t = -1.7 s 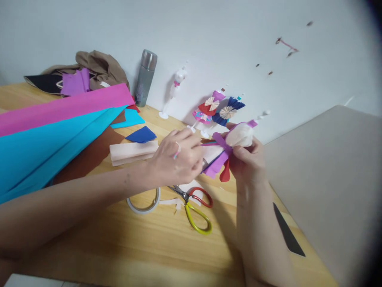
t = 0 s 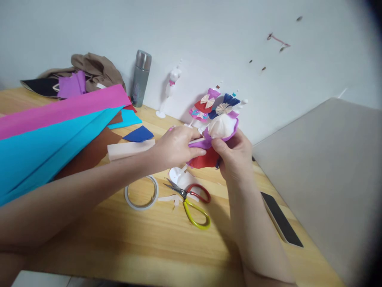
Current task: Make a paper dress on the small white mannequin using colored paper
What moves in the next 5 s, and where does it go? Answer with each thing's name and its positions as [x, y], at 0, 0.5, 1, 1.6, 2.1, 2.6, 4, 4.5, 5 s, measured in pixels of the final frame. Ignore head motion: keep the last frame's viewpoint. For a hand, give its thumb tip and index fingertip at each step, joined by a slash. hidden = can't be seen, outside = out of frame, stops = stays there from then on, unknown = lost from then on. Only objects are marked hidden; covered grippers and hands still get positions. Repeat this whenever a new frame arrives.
small white mannequin with purple, red and blue paper dress: [210, 142] [209, 144] [203, 141] [202, 143] [200, 140] [183, 132] [171, 129] [174, 130] [180, 107]
scissors with red and yellow handles: [189, 198] [189, 198] [189, 198] [189, 198] [189, 198] [189, 198] [220, 194] [229, 181] [242, 147]
left hand: [201, 152]/[205, 151] [202, 156]/[205, 150] [202, 148]/[207, 137] [191, 157]/[196, 155] [203, 147]/[203, 142] [188, 132]/[184, 127] [178, 127]/[176, 125] [183, 133]/[181, 126] [187, 101]/[184, 100]
right hand: [210, 138]/[213, 129] [207, 148]/[209, 138] [204, 145]/[206, 135] [196, 152]/[200, 143] [191, 160]/[193, 143] [205, 161]/[202, 161] [222, 207]/[205, 187] [230, 213]/[214, 176] [271, 145]/[215, 144]

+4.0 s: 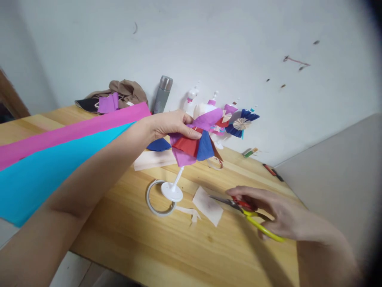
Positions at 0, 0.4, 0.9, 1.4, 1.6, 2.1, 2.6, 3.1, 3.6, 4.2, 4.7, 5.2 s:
small white mannequin with purple, red and blue paper dress: [194, 139] [198, 139] [202, 120] [202, 122] [202, 123] [213, 157] [224, 176] [221, 180] [202, 137] [187, 118] stops
scissors with red and yellow handles: [244, 209] [255, 193] [269, 156] [234, 162] [255, 156] [279, 148] [274, 152] [259, 153] [291, 145] [206, 162] [202, 156] [200, 156]
left hand: [200, 137]/[198, 135] [206, 142]/[204, 136] [209, 115]/[206, 114] unknown
right hand: [247, 223]/[226, 200] [258, 227]/[237, 187] [298, 155]/[238, 154] [230, 159]/[214, 158] [249, 153]/[232, 152] [252, 147]/[260, 143] [249, 149]/[251, 144] [237, 151]/[238, 139] [285, 137]/[262, 134] [193, 158]/[190, 157] [191, 151]/[187, 151] [188, 150]/[184, 148]

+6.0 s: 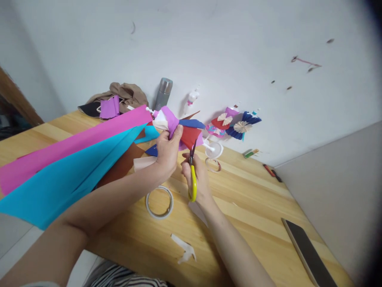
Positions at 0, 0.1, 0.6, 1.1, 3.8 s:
small white mannequin with purple, red and blue paper dress: [182, 132] [182, 132] [188, 135] [190, 155] [182, 128]
scissors with red and yellow handles: [192, 167] [191, 168] [209, 186] [227, 198] hidden
left hand: [181, 124]/[178, 137] [181, 124]/[178, 138] [194, 126]/[191, 133] [200, 150]/[190, 154] [181, 121]/[175, 137]
right hand: [181, 162]/[181, 157] [181, 162]/[181, 156] [204, 183]/[196, 178] [225, 212]/[208, 201] unknown

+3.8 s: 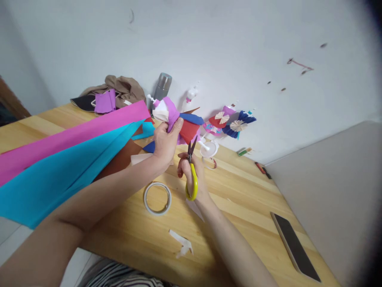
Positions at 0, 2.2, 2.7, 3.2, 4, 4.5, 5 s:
left hand: [182, 117]/[175, 134] [182, 120]/[173, 136] [182, 121]/[174, 136] [183, 122]/[176, 136] [184, 125]/[175, 139] stops

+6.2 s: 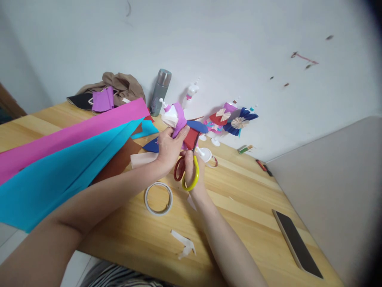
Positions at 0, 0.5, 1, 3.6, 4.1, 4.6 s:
small white mannequin with purple, red and blue paper dress: [184, 129] [184, 130] [179, 123] [186, 124] [191, 133] [192, 141]
scissors with red and yellow handles: [189, 163] [189, 163] [201, 167] [201, 179] [209, 199] [214, 197]
left hand: [187, 125]/[178, 140] [188, 126]/[179, 141] [182, 116]/[172, 131] [190, 113]/[185, 121] [189, 117]/[184, 123] [195, 123]/[191, 129]
right hand: [186, 147]/[177, 158] [186, 147]/[181, 159] [204, 151]/[190, 162] [194, 174]/[190, 174] [195, 201]/[195, 190] [203, 199]/[203, 191]

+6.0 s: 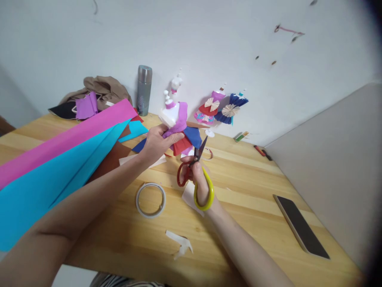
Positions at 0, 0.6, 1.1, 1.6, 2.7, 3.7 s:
small white mannequin with purple, red and blue paper dress: [181, 132] [181, 132] [180, 134] [179, 134] [183, 139] [181, 137]
scissors with red and yellow handles: [196, 170] [196, 173] [195, 176] [197, 176] [199, 176] [201, 176]
left hand: [183, 134]/[181, 131] [184, 133]/[181, 131] [184, 134]/[180, 133] [182, 135]/[181, 132] [182, 141]/[181, 138] [184, 140]/[179, 139]
right hand: [195, 162]/[183, 162] [194, 161]/[182, 168] [192, 162]/[181, 171] [197, 166]/[182, 169] [197, 164]/[183, 169] [202, 162]/[186, 170]

